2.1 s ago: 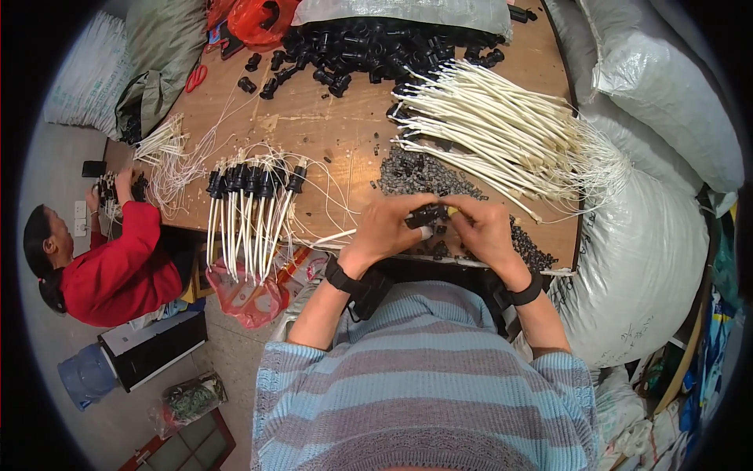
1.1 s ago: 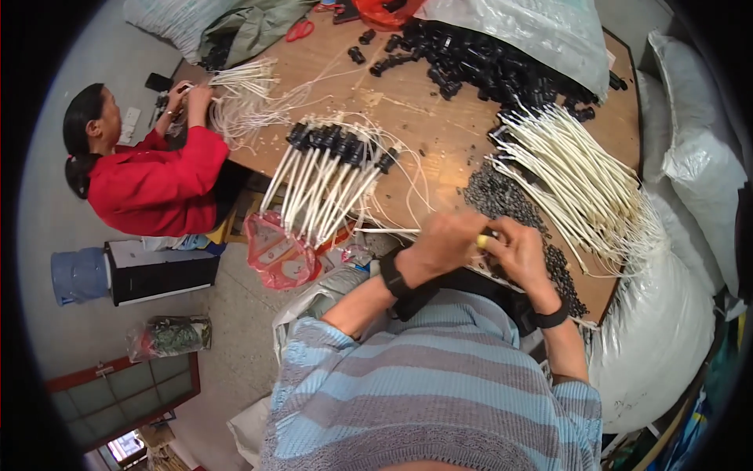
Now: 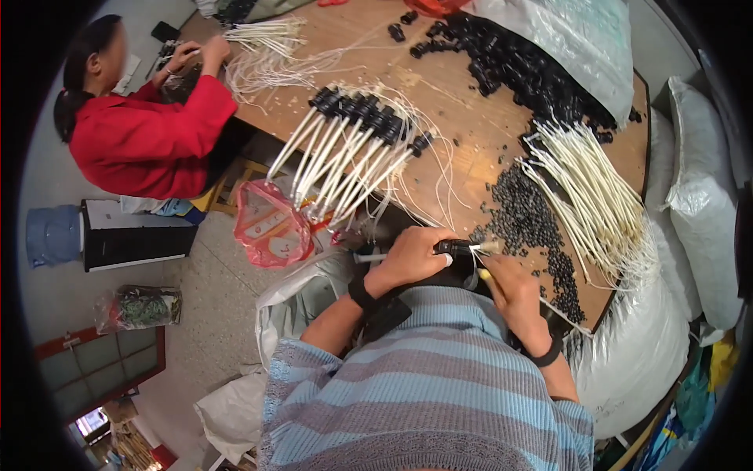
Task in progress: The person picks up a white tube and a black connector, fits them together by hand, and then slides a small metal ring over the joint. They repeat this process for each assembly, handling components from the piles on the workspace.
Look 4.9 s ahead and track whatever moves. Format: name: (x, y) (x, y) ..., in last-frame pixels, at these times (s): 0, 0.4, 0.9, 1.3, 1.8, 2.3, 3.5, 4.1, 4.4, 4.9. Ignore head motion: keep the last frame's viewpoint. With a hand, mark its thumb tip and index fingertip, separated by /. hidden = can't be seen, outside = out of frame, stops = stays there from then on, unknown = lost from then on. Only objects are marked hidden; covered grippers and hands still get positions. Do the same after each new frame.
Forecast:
white tube with black connector: (451, 248) (333, 107) hidden hidden hidden hidden hidden hidden hidden hidden
black plastic connector: hidden hidden (483, 92) (476, 99) (496, 163) hidden (502, 206) (503, 221) (500, 224) (511, 227)
white tube with string: hidden hidden hidden (544, 204) (531, 203) (533, 220) (514, 204) (498, 218) (489, 224) (496, 221)
left hand: (448, 253)/(458, 243) (345, 114)/(336, 92) (481, 104)/(490, 94) (466, 103)/(482, 94) (485, 166)/(500, 157) (492, 183)/(513, 175) (485, 208)/(508, 198) (494, 213)/(511, 203) (501, 201)/(508, 193) (504, 183)/(511, 174)
right hand: (489, 271)/(490, 258) (481, 261)/(482, 240) (558, 241)/(567, 228) (570, 238)/(575, 232) (546, 234)/(546, 220) (547, 242)/(553, 215) (524, 222)/(523, 211) (513, 225)/(513, 212) (513, 224)/(511, 217) (523, 222)/(521, 219)

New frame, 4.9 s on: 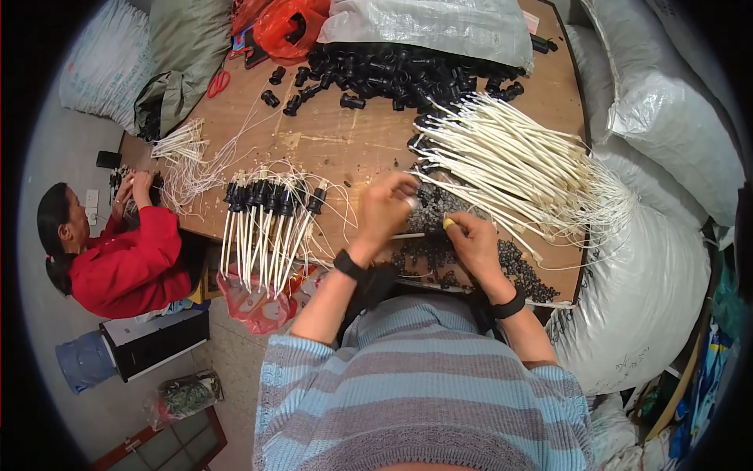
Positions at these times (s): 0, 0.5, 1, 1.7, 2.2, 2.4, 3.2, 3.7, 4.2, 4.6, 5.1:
black plastic connector: (435, 234) (431, 236) (425, 238) (409, 239) (438, 243) hidden hidden hidden hidden hidden hidden
white tube with string: (418, 235) (420, 235) (421, 234) (414, 240) (398, 243) (369, 242) hidden hidden hidden hidden hidden
black plastic connector: hidden hidden hidden hidden hidden hidden hidden (370, 181) (367, 190) (368, 200) (331, 206)
white tube with string: hidden hidden hidden hidden hidden hidden (473, 202) (441, 197) (434, 213) (429, 219) (415, 201)
small metal ring: (413, 195) (431, 223) (428, 225) hidden hidden hidden hidden hidden hidden hidden hidden
left hand: (409, 197)/(411, 185) (427, 227)/(434, 219) (421, 228)/(428, 217) (405, 250)/(422, 228) (425, 251)/(438, 229) (410, 250)/(423, 228) (405, 156)/(421, 136) (367, 190)/(372, 174) (367, 198)/(371, 182) (365, 202)/(373, 187) (335, 223)/(337, 198)
right hand: (446, 225)/(444, 221) (439, 223)/(438, 219) (431, 233)/(436, 231) (448, 260)/(429, 237) (434, 261)/(441, 257) (422, 258)/(421, 245) (496, 226)/(499, 212) (477, 217)/(474, 202) (477, 240)/(473, 229) (473, 229)/(469, 219) (463, 217)/(458, 209)

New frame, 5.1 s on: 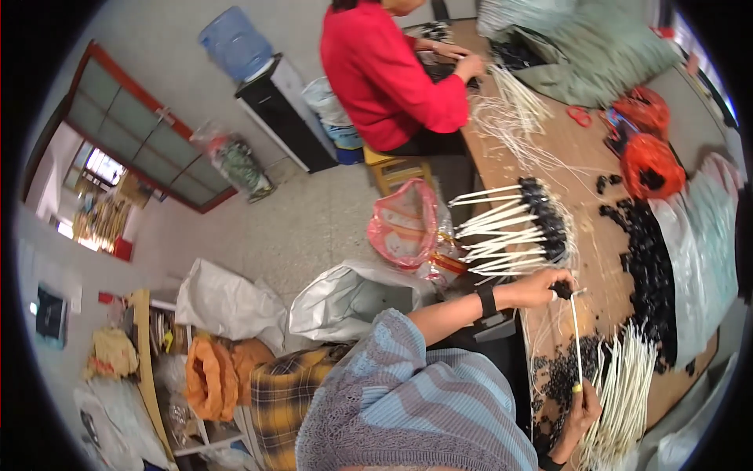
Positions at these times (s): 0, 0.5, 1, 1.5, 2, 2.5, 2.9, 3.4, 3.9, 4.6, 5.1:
black plastic connector: (561, 288) (565, 314) (568, 339) (556, 353) (554, 362) (556, 369) (554, 372) (547, 381) (550, 378) (550, 376) (555, 365)
white tube with string: (578, 347) (495, 301) (522, 330) (547, 349) (542, 343) (542, 345) (545, 348) (531, 364) (541, 365) (541, 354) (543, 344)
small metal ring: hidden hidden hidden hidden hidden hidden hidden (551, 318) (565, 365) (562, 370) hidden
left hand: (549, 297)/(570, 291) (536, 318)/(538, 311) (560, 355)/(566, 344) (546, 357)/(559, 353) (542, 356)/(562, 357) (544, 362)/(568, 362) (554, 361)/(566, 363) (546, 316)/(559, 312) (561, 358)/(574, 355) (558, 364)/(573, 361) (549, 367)/(566, 365)
right hand: (580, 388)/(583, 381) (583, 346)/(584, 340) (551, 361)/(560, 360) (558, 380)/(563, 375) (560, 380)/(565, 373) (557, 379)/(563, 372) (558, 380)/(567, 369) (559, 384)/(559, 380) (563, 381)/(562, 378) (559, 377)/(562, 372) (556, 387)/(568, 376)

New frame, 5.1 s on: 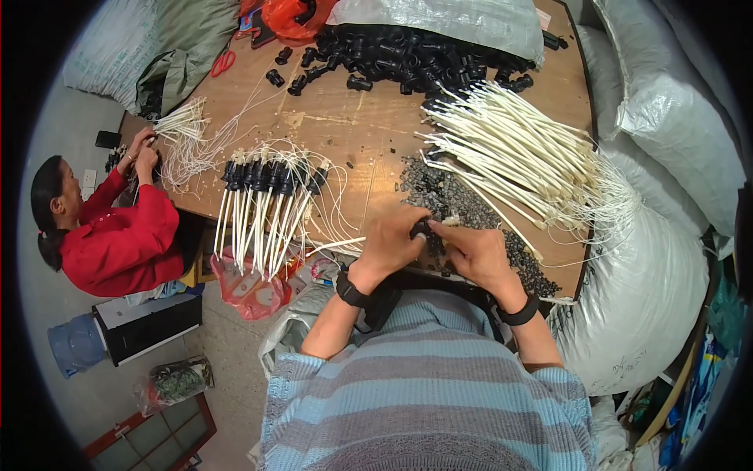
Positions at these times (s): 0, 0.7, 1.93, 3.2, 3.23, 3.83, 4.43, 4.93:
black plastic connector: hidden hidden (389, 139) (416, 199) (419, 205) (380, 192) (414, 206) (423, 216)
white tube with string: hidden hidden (471, 186) (445, 213) (443, 215) (370, 203) (404, 217) (402, 219)
left hand: (419, 236)/(430, 213) (405, 228)/(411, 214) (377, 138)/(383, 96) (407, 200)/(424, 186) (411, 203)/(427, 190) (396, 206)/(397, 190) (424, 219)/(424, 205) (403, 223)/(422, 202)
right hand: (444, 241)/(437, 224) (439, 239)/(442, 232) (479, 230)/(482, 209) (476, 234)/(467, 216) (475, 236)/(464, 218) (513, 220)/(511, 222) (435, 237)/(439, 225) (446, 223)/(444, 212)

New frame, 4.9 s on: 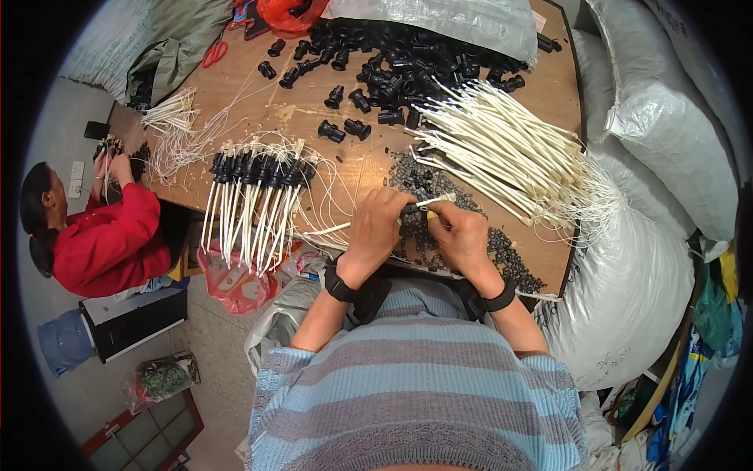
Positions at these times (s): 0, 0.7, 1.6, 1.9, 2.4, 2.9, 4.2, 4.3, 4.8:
black plastic connector: (409, 211) (410, 218) (405, 235) (423, 230) (425, 223) (429, 220) (424, 218) (421, 218) (415, 211)
white tube with string: (388, 213) (394, 226) (391, 248) (397, 233) (402, 222) (410, 218) (401, 227) (400, 228) (404, 219)
left hand: (389, 218)/(408, 196) (406, 233)/(419, 203) (391, 217)/(400, 206) (365, 189)/(369, 173) (374, 182)/(383, 171) (414, 211)/(427, 205) (406, 223)/(429, 200) (405, 222)/(427, 199) (411, 221)/(418, 198)
right hand: (432, 218)/(430, 207) (429, 230)/(423, 221) (420, 235)/(415, 224) (435, 223)/(433, 217) (439, 214)/(437, 213) (442, 211)/(441, 208) (450, 222)/(443, 219) (449, 222)/(443, 220) (434, 231)/(432, 223)

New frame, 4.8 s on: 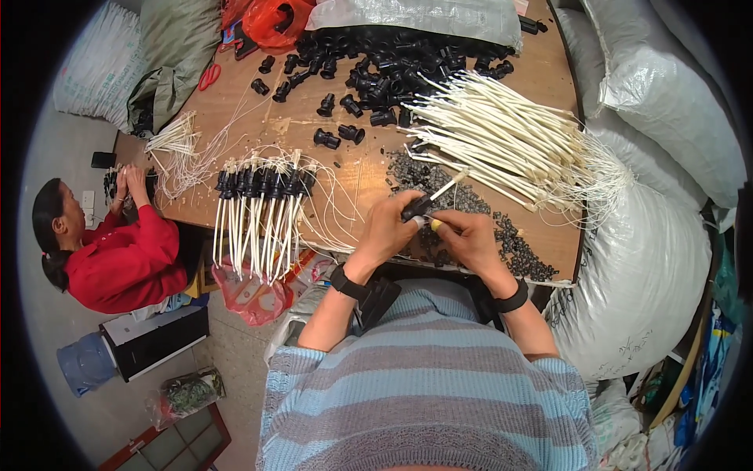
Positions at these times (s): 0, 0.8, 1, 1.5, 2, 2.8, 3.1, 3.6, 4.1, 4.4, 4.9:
black plastic connector: (416, 208) (421, 214) (423, 214) (415, 218) (410, 217) (415, 238) (430, 230) (436, 229) (440, 225) (429, 228) (429, 226)
white tube with string: (406, 217) (400, 217) (400, 218) (408, 223) (404, 221) (400, 247) (411, 240) (414, 238) (417, 234) stops
small metal ring: hidden hidden hidden hidden hidden hidden hidden hidden (379, 179) (426, 204) (430, 205)
left hand: (414, 218)/(418, 195) (401, 220)/(417, 200) (402, 223)/(420, 203) (414, 230)/(422, 201) (409, 221)/(408, 208) (395, 223)/(408, 208) (379, 185)/(391, 168) (375, 181)/(383, 168) (379, 184)/(385, 178) (423, 204)/(425, 186) (421, 207)/(427, 192)
right hand: (437, 226)/(434, 218) (440, 220)/(437, 214) (438, 221)/(435, 214) (437, 228)/(428, 216) (434, 223)/(432, 212) (428, 231)/(425, 223) (442, 221)/(440, 216) (447, 217)/(446, 215) (450, 213)/(449, 214) (432, 214)/(431, 211) (435, 213)/(434, 208)

